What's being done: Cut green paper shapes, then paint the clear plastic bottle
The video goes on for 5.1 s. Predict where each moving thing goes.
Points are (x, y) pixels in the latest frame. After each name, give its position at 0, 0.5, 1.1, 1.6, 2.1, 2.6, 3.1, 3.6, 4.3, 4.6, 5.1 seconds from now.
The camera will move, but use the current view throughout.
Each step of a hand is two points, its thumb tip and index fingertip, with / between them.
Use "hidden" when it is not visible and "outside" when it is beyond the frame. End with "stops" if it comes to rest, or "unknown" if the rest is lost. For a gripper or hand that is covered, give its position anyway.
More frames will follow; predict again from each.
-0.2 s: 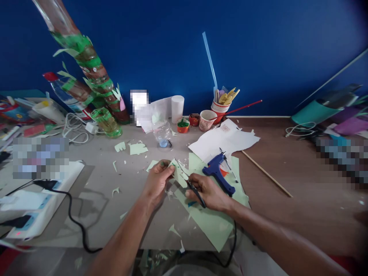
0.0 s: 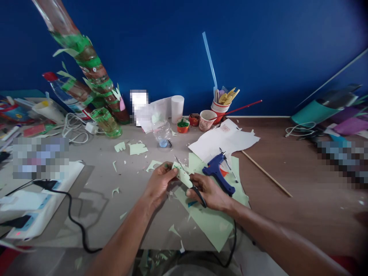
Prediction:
black-handled scissors: (190, 184) (192, 184) (192, 183) (195, 185) (199, 172) (199, 170) (196, 173) (201, 166) (202, 168) (193, 180) (190, 186)
light green paper cutout with finger-like lobes: (182, 175) (186, 174) (189, 174) (190, 170) (179, 161) (179, 160) (176, 161) (176, 157) (184, 169) (172, 161) (172, 162)
left hand: (180, 168)/(177, 169) (186, 173)/(181, 173) (181, 170)/(179, 172) (187, 176)/(183, 178) (177, 168)/(176, 170) (176, 167)/(175, 169) (173, 164)/(170, 165) (178, 166)/(174, 166) (189, 174)/(188, 176) (178, 165)/(175, 168) (180, 166)/(178, 171)
right hand: (183, 195)/(187, 187) (186, 194)/(190, 189) (188, 195)/(186, 187) (191, 190)/(186, 187) (197, 175)/(192, 175) (196, 175)/(192, 176) (193, 177)/(190, 177) (188, 176)/(194, 160) (191, 176)/(195, 164) (187, 188)/(189, 181) (186, 196)/(185, 186)

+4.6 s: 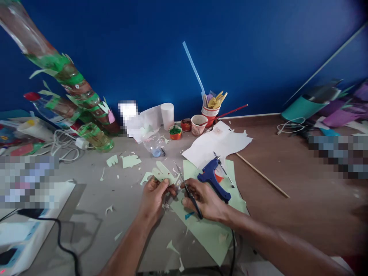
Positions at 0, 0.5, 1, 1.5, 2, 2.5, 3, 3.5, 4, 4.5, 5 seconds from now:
light green paper cutout with finger-like lobes: (164, 174) (165, 175) (165, 174) (163, 174) (163, 173) (163, 173) (163, 173) (162, 173) (169, 176) (174, 181) (174, 180)
left hand: (170, 178)/(169, 181) (172, 179)/(172, 183) (173, 180)/(172, 183) (173, 180)/(172, 184) (172, 180)/(170, 184) (172, 179)/(170, 184) (171, 180)/(170, 184) (171, 180)/(170, 185) (176, 183)/(174, 188) (181, 188)/(178, 191) (181, 188)/(178, 192)
right hand: (181, 202)/(184, 193) (182, 209)/(180, 198) (180, 206)/(181, 198) (180, 205)/(182, 199) (180, 203)/(184, 200) (180, 203)/(185, 201) (176, 207)/(183, 202) (178, 204)/(184, 200) (178, 207)/(183, 201) (178, 202)/(185, 196) (177, 202)/(185, 197)

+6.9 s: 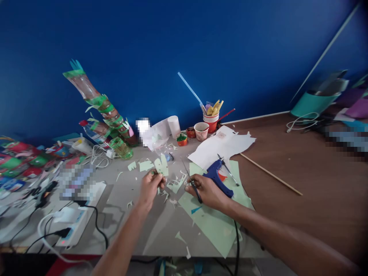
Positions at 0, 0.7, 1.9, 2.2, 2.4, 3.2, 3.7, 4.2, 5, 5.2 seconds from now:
black-handled scissors: (193, 184) (199, 178) (199, 176) (190, 190) stops
light green paper cutout with finger-like lobes: (161, 166) (182, 185) (180, 177) (171, 170) (169, 169) (169, 170) (174, 172) (178, 174) stops
left hand: (165, 174)/(162, 176) (177, 185)/(174, 182) (180, 177)/(179, 180) (170, 171)/(166, 174) (167, 170)/(164, 171) (169, 171)/(165, 169) (172, 173)/(168, 169) (176, 176)/(173, 171) stops
right hand: (185, 189)/(188, 187) (187, 184)/(190, 169) (189, 184)/(194, 174) (184, 203)/(187, 194) (184, 203)/(189, 198) (186, 202)/(188, 198) (183, 202)/(188, 198) stops

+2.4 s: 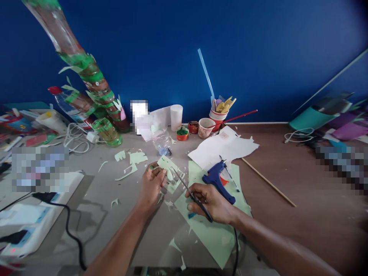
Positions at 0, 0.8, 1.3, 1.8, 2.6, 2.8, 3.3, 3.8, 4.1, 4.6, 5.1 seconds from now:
light green paper cutout with finger-like lobes: (168, 166) (169, 168) (174, 170) (179, 174) (179, 175) (179, 174) (179, 174) (179, 175) (179, 177) (178, 177) (178, 173)
left hand: (167, 168)/(161, 168) (168, 170)/(163, 165) (172, 172)/(166, 166) (177, 175)/(172, 168) (178, 177)/(173, 169) (179, 177)/(173, 169) (178, 177)/(172, 169) (178, 177)/(173, 170) (170, 171)/(172, 171) (172, 171)/(170, 178) (173, 172)/(169, 178)
right hand: (186, 209)/(189, 202) (186, 207)/(187, 202) (183, 207)/(187, 202) (184, 204)/(187, 200) (182, 204)/(187, 200) (182, 204)/(188, 201) (183, 203)/(190, 202) (183, 203)/(191, 202) (182, 206)/(190, 204) (182, 210)/(187, 203) (185, 196)/(188, 194)

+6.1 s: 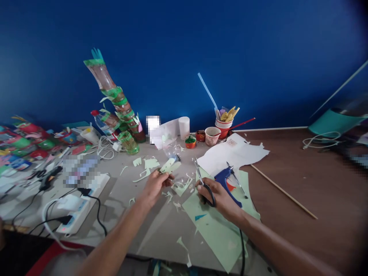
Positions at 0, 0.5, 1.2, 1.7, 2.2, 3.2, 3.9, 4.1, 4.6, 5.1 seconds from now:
black-handled scissors: (203, 185) (204, 186) (202, 188) (201, 186) (201, 186) (205, 184) (210, 176) (208, 178) (217, 171) (219, 164)
light green paper cutout with finger-like lobes: (170, 165) (152, 163) (153, 163) (138, 156) (145, 156) (162, 181) stops
L-shaped green paper strip: (143, 176) (143, 176) (143, 176) (143, 176) (143, 176) (151, 190) (148, 191) stops
left hand: (171, 173)/(168, 173) (149, 164)/(146, 165) (151, 165)/(152, 163) (137, 158)/(135, 158) (146, 158)/(145, 153) (155, 180)/(160, 174) (171, 271)/(183, 234) outside (186, 210)/(194, 203) (195, 182)/(197, 175)
right hand: (195, 187)/(198, 191) (195, 187)/(197, 191) (192, 192)/(197, 191) (193, 190)/(196, 191) (194, 189)/(196, 190) (197, 186)/(199, 186) (203, 178)/(204, 181) (201, 181)/(202, 183) (211, 171)/(210, 173) (211, 166)/(212, 163)

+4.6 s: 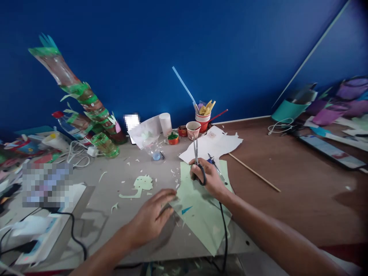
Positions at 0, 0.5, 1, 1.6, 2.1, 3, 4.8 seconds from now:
black-handled scissors: (197, 164) (199, 157) (175, 173) (173, 171) (196, 169) (219, 154) (221, 153)
left hand: (171, 208)/(179, 198) (178, 178)/(181, 171) (180, 179)/(179, 178) (168, 172)/(173, 166) (172, 173)/(172, 168) (198, 145)/(197, 151) unknown
right hand: (191, 165)/(191, 167) (192, 160)/(193, 157) (181, 191)/(179, 170) (176, 186)/(176, 169) (199, 176)/(196, 163) (220, 160)/(217, 152) (223, 160)/(220, 152)

